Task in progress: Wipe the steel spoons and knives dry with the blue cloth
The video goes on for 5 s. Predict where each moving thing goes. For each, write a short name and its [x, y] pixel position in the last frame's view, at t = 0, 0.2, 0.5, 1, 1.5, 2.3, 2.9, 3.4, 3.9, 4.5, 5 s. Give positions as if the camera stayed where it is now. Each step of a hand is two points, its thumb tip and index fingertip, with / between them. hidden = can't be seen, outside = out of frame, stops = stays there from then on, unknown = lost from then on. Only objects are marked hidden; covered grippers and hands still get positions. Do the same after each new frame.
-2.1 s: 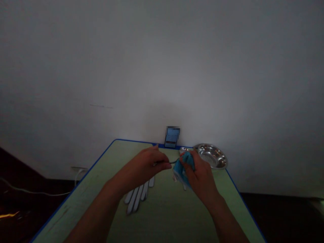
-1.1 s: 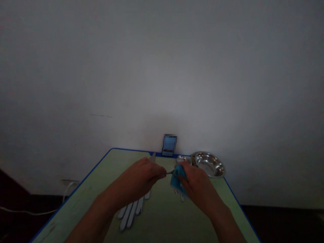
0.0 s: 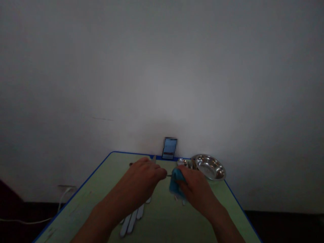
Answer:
large steel spoon: [169, 176] [171, 174] [175, 173] [177, 177] [170, 175] [169, 177] [166, 175] [166, 175] [167, 164] [165, 169] [163, 169]
blue cloth: [177, 184] [181, 181] [186, 178] [189, 177] [181, 180] [182, 178] [185, 180] [177, 181] [173, 189] [171, 196] [173, 198]
left hand: [158, 176]/[163, 182] [161, 177]/[167, 180] [167, 177]/[172, 179] [175, 178]/[176, 185] [166, 178]/[166, 184] [168, 181]/[174, 185] [171, 173]/[171, 172] [170, 169]/[166, 170] [168, 166]/[165, 167] [167, 163]/[163, 167] [164, 160]/[161, 163]
right hand: [177, 176]/[175, 178] [179, 172]/[177, 170] [186, 165]/[183, 165] [190, 160]/[189, 162] [180, 169]/[179, 167] [181, 168]/[181, 166] [189, 163]/[184, 165] [182, 169]/[180, 170] [173, 177]/[171, 166] [171, 184]/[167, 178] [170, 186]/[166, 181]

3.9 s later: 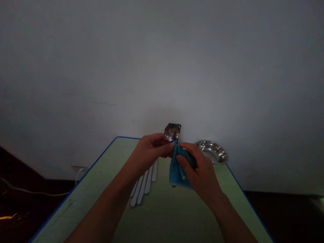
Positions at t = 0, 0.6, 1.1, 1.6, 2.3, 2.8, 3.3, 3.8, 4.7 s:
large steel spoon: [174, 144] [172, 149] [169, 149] [165, 146] [163, 147] [173, 156] [172, 154] [171, 153] [166, 149]
blue cloth: [180, 167] [179, 173] [180, 175] [181, 179] [183, 189] [181, 170] [181, 172] [181, 175] [183, 185]
left hand: [175, 146]/[172, 147] [174, 143]/[170, 147] [170, 140]/[167, 144] [165, 136]/[162, 140] [163, 136]/[159, 139] [174, 147]/[172, 149] [174, 146]/[170, 149] [172, 143]/[169, 147] [165, 137]/[162, 140]
right hand: [180, 157]/[178, 147] [178, 162]/[174, 157] [177, 165]/[173, 160] [176, 169]/[173, 166] [176, 178]/[172, 177] [182, 161]/[177, 153] [179, 164]/[173, 156] [179, 166]/[173, 162] [178, 176]/[172, 173]

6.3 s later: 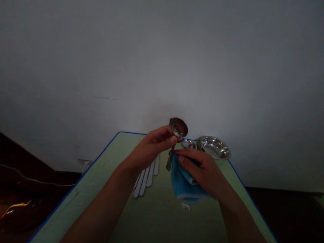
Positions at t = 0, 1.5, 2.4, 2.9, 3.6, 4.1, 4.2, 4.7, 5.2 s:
large steel spoon: [174, 143] [177, 134] [178, 140] [180, 141] [179, 141] [177, 142] [177, 142] [175, 142] [174, 141]
blue cloth: [186, 180] [182, 160] [177, 164] [182, 171] [182, 171] [181, 172] [181, 172] [180, 173] [180, 174]
left hand: [178, 140]/[180, 140] [180, 140]/[178, 144] [181, 145]/[180, 145] [181, 146]/[179, 146] [177, 142]/[174, 145] [178, 140]/[175, 140] [177, 140]/[174, 139] [174, 139]/[172, 138] [171, 136]/[167, 137]
right hand: [180, 158]/[171, 151] [193, 144]/[190, 139] [179, 149]/[172, 150] [181, 151]/[180, 161] [180, 150]/[181, 161] [179, 151]/[181, 163] [178, 152]/[181, 163] stops

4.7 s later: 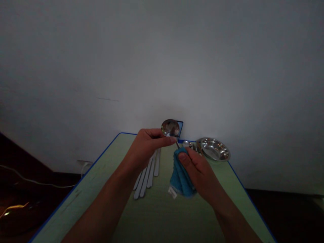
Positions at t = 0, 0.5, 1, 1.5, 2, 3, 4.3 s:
large steel spoon: [177, 144] [175, 143] [173, 143] [171, 141] [169, 141] [165, 138] [164, 139]
blue cloth: [182, 174] [182, 175] [181, 177] [180, 178] [180, 178] [180, 181] [180, 186]
left hand: [175, 141]/[174, 140] [173, 138]/[169, 139] [171, 135]/[165, 139] [167, 134]/[163, 137] [165, 131]/[162, 133] [161, 127]/[158, 127] [163, 123]/[166, 126]
right hand: [180, 154]/[183, 166] [179, 155]/[181, 167] [178, 156]/[181, 168] [177, 157]/[181, 169] [177, 158]/[181, 170] [175, 161]/[181, 173] [175, 169]/[179, 178]

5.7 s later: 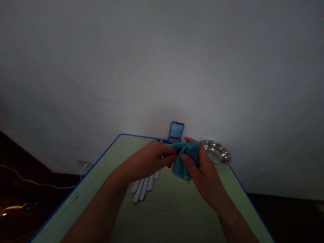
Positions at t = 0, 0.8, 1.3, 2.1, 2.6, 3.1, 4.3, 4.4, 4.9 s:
large steel spoon: hidden hidden [175, 164] [176, 164] [175, 166] [172, 164] [172, 167] [174, 167] [173, 178]
blue cloth: [184, 159] [185, 167] [182, 176] [183, 171] [183, 170] [184, 170] [186, 171] [187, 169] [194, 164]
left hand: [175, 159]/[171, 168] [175, 167]/[174, 175] [173, 168]/[170, 177] [173, 171]/[171, 180] [172, 171]/[170, 178] [168, 168]/[164, 177] [170, 171]/[168, 176] [171, 173]/[169, 177] [184, 176]/[179, 177]
right hand: [185, 155]/[185, 139] [184, 161]/[180, 158] [184, 166]/[179, 165] [183, 161]/[180, 158] [183, 160]/[181, 158] [184, 156]/[182, 157] [186, 162]/[183, 161] [187, 159]/[185, 158] [196, 149]/[194, 149]

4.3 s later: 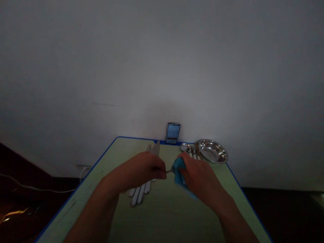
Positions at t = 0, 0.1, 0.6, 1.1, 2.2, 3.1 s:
large steel spoon: [168, 171] [169, 171] [168, 183] [173, 176] [179, 162] [179, 144]
blue cloth: [181, 175] [182, 172] [189, 168] [192, 169] [198, 162] [184, 173]
left hand: [165, 176]/[163, 181] [166, 177]/[164, 182] [178, 181]/[173, 182] [180, 173]/[178, 179] [183, 161]/[182, 157] [187, 157]/[178, 153]
right hand: [181, 165]/[179, 164] [182, 162]/[180, 161] [190, 153]/[189, 152] [191, 154]/[190, 155] [203, 153]/[196, 152] [184, 157]/[176, 158]

